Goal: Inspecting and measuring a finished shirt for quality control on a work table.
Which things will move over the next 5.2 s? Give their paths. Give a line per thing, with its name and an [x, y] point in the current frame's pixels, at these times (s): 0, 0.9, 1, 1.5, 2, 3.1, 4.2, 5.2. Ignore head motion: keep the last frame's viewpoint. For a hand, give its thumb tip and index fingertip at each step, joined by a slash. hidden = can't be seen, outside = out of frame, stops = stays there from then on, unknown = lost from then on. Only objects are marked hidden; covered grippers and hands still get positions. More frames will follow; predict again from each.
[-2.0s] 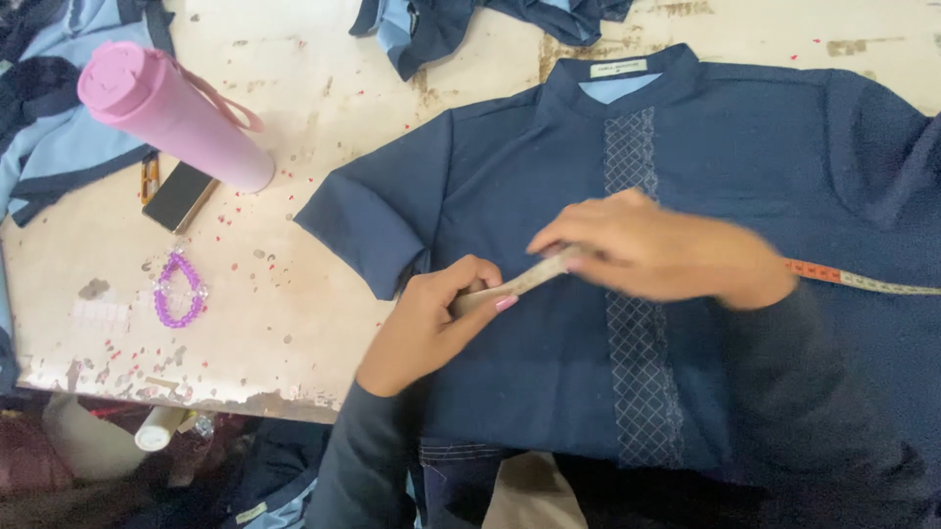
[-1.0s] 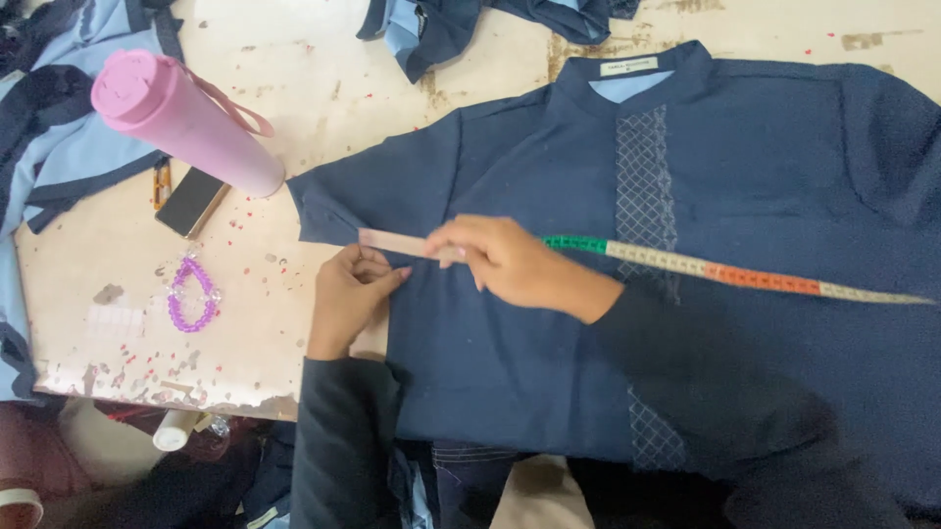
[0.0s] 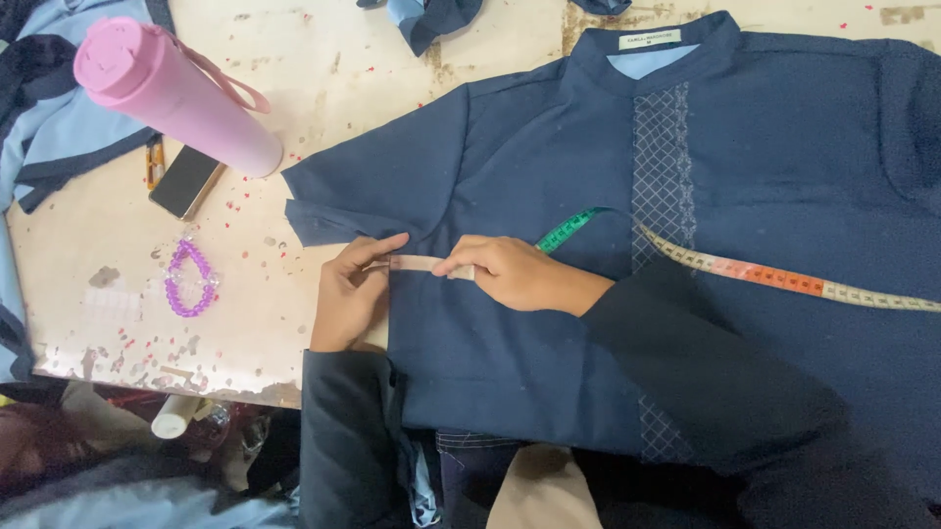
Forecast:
multicolored measuring tape: [654, 240] [749, 295] [613, 250] [675, 266] stops
left hand: [385, 278]/[404, 242] [402, 251]/[401, 237] stops
right hand: [475, 268]/[442, 276] [558, 263]/[535, 251] [617, 250]/[597, 256] [655, 276]/[639, 234] [665, 280]/[653, 223] [668, 290]/[651, 238] [904, 244]/[935, 175] [657, 163]/[640, 125]

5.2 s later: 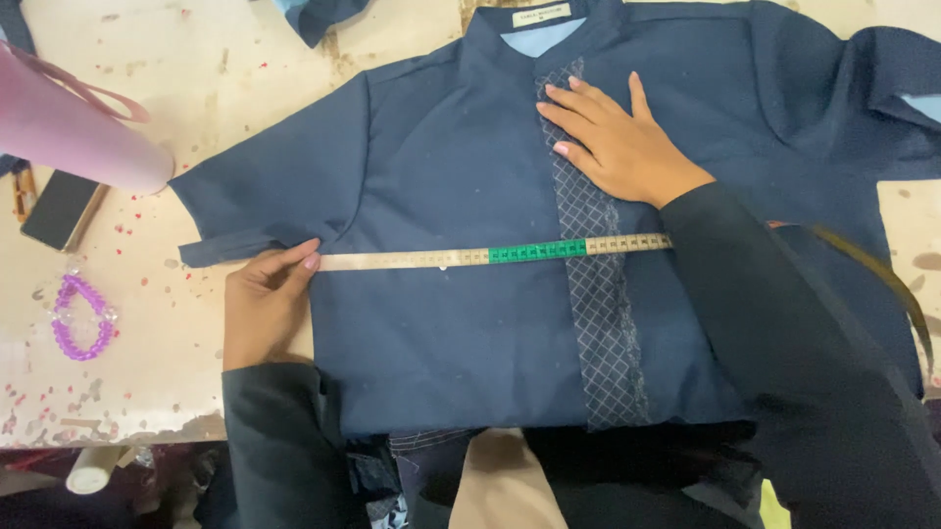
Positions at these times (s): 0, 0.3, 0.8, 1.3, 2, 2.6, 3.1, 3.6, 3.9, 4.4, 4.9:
multicolored measuring tape: [588, 245] [581, 235] [583, 233] [525, 263] [520, 263] [553, 233] [570, 232] [507, 241] [598, 230] [645, 224] [660, 221]
left hand: [317, 257]/[316, 241] [315, 258]/[315, 241] [316, 257]/[316, 242] [317, 260]/[314, 245] [315, 261]/[280, 228] [312, 256]/[279, 234] [312, 258]/[277, 233] [607, 288]/[569, 224] [638, 294]/[590, 220] [635, 296]/[592, 226] [636, 293]/[594, 227]
right hand: [561, 144]/[541, 107] [543, 89]/[559, 99] [535, 97]/[544, 102] [538, 252]/[546, 240] [518, 273]/[518, 252] [565, 229]/[567, 236] [579, 229]/[596, 229] [577, 225]/[589, 225] [661, 229]/[665, 232] [883, 194]/[878, 197] [892, 192]/[836, 194]

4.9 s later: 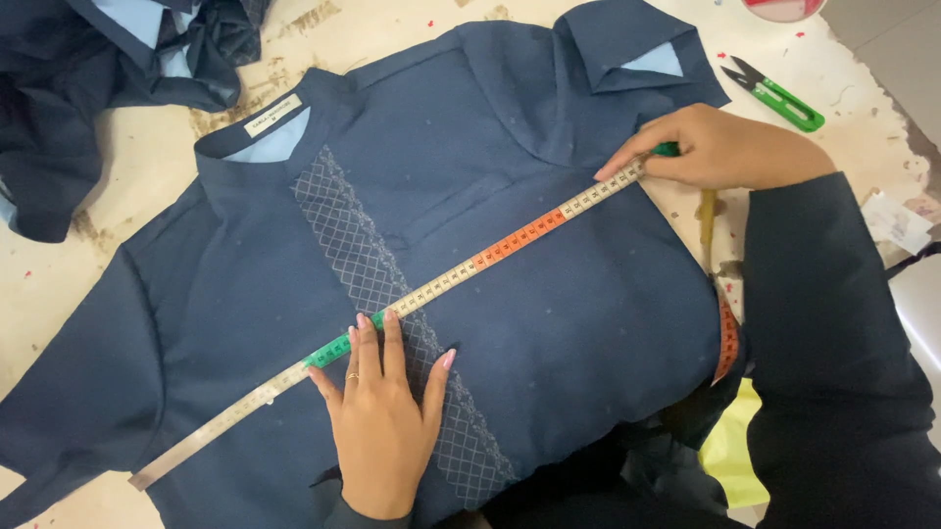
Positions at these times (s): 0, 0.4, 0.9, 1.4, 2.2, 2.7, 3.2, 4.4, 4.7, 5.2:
navy short-sleeved shirt with embroidered placket: [409, 317] [409, 317] [409, 317] [409, 317] [420, 358] [433, 392] stops
multicolored measuring tape: [448, 279] [444, 282] [434, 284] [457, 286] [490, 289] [421, 402] [356, 352] [191, 349] [183, 337] [183, 330]
left hand: [454, 359]/[387, 314] [452, 358]/[387, 314] [406, 350]/[378, 308] [335, 362]/[319, 361] [304, 421]/[275, 369] [361, 477]/[381, 461] [326, 433]/[308, 425] [138, 364]/[125, 347] [113, 367]/[132, 346] [151, 355]/[148, 338]

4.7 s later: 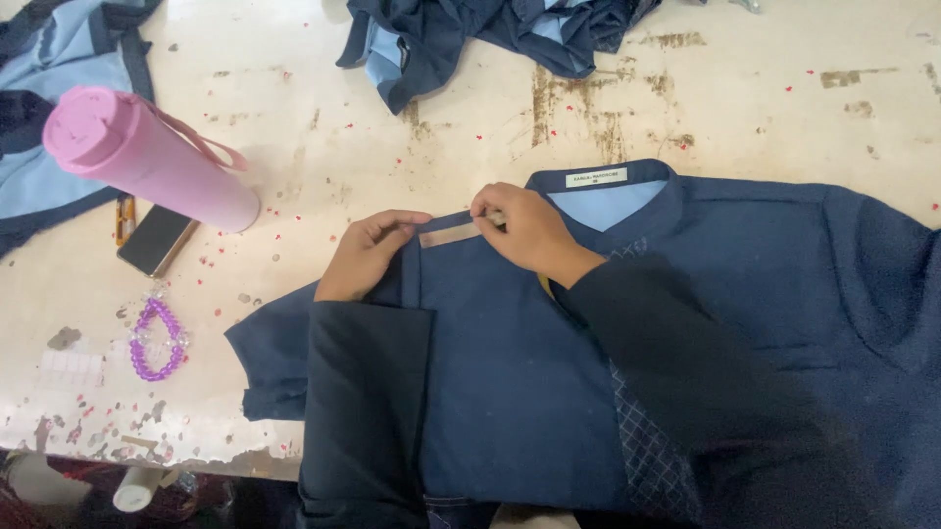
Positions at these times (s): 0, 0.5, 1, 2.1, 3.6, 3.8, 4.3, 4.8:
navy short-sleeved shirt with embroidered placket: [625, 394] [625, 394] [625, 394] [625, 394] [550, 397] [565, 399] [557, 399] [556, 399]
multicolored measuring tape: [463, 231] [462, 226] [692, 181] [708, 220] [915, 430] outside outside outside
left hand: [410, 224]/[428, 216] [435, 231]/[434, 217] [427, 227]/[416, 210] [426, 214]/[426, 211] [582, 282]/[573, 241] [609, 287]/[615, 241] [611, 285]/[608, 241] [603, 279]/[603, 233]
right hand: [474, 215]/[468, 209] [479, 215]/[475, 206] [858, 157]/[849, 155] outside [901, 437]/[910, 422] [939, 427]/outside [903, 306]/[923, 303] [915, 246]/[928, 264]

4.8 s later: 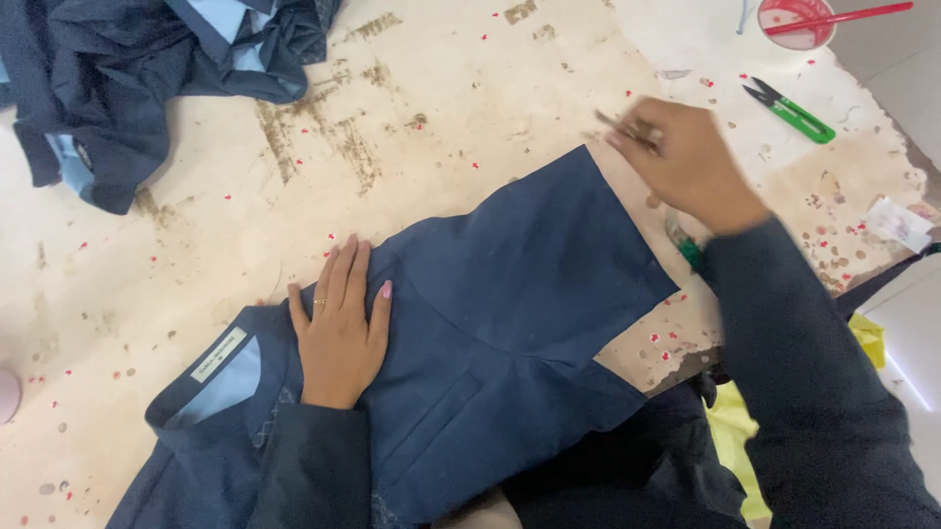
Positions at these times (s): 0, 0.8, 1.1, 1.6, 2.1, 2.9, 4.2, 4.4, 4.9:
navy short-sleeved shirt with embroidered placket: [394, 411] [394, 411] [394, 411] [394, 411] [394, 411] [394, 411] [394, 411] [402, 430] [477, 292]
multicolored measuring tape: [669, 228] [581, 157] [574, 163] [387, 232] [409, 236] [564, 171] [553, 188] [541, 267] [448, 58]
left hand: [387, 287]/[369, 244] [386, 240]/[384, 239] [396, 246]/[391, 249] [385, 241]/[388, 249] [373, 231]/[387, 251] [397, 237]/[399, 246] [383, 233]/[393, 248] [383, 233]/[391, 243] [453, 370]/[434, 281]
right hand: [608, 141]/[625, 150] [591, 175]/[575, 148] [589, 174]/[580, 147] [394, 229]/[372, 223] [412, 229]/[390, 215] [638, 146]/[637, 145] [609, 224]/[614, 202] [550, 414]/[523, 360] [492, 124]/[458, 101]

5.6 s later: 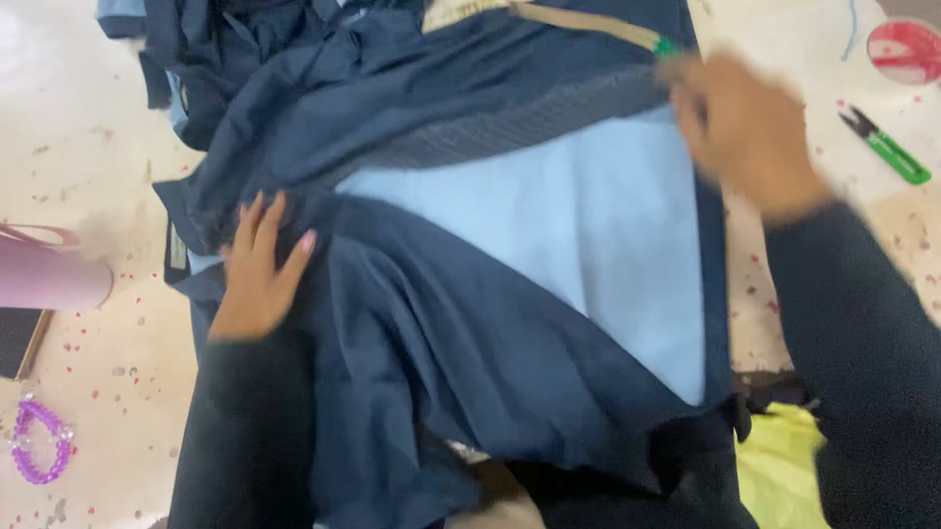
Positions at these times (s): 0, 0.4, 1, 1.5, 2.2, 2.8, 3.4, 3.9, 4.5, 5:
navy short-sleeved shirt with embroidered placket: [470, 235] [447, 237] [465, 233] [448, 253] [442, 256] [426, 218] [472, 270] [478, 293] [477, 280] [483, 278]
multicolored measuring tape: [647, 40] [630, 139] [908, 514] [856, 324] [825, 381] [931, 234] [909, 382] [920, 397] [925, 359] [925, 359]
left hand: [310, 242]/[283, 200] [306, 330]/[273, 286] [308, 347]/[270, 304] [280, 356]/[258, 313] [200, 416]/[184, 435] [62, 376]/[53, 345] [176, 452]/[178, 451] [267, 350]/[261, 325] [281, 333]/[258, 301] [273, 334]/[251, 305]
right hand: [672, 115]/[657, 99] [617, 208]/[592, 174] [907, 395]/[915, 319] [864, 147]/[877, 126] [735, 264]/[758, 238] [911, 111]/[890, 106] [936, 341]/[921, 327] [859, 245]/[835, 229] [880, 269]/[843, 259] [800, 197]/[810, 199]

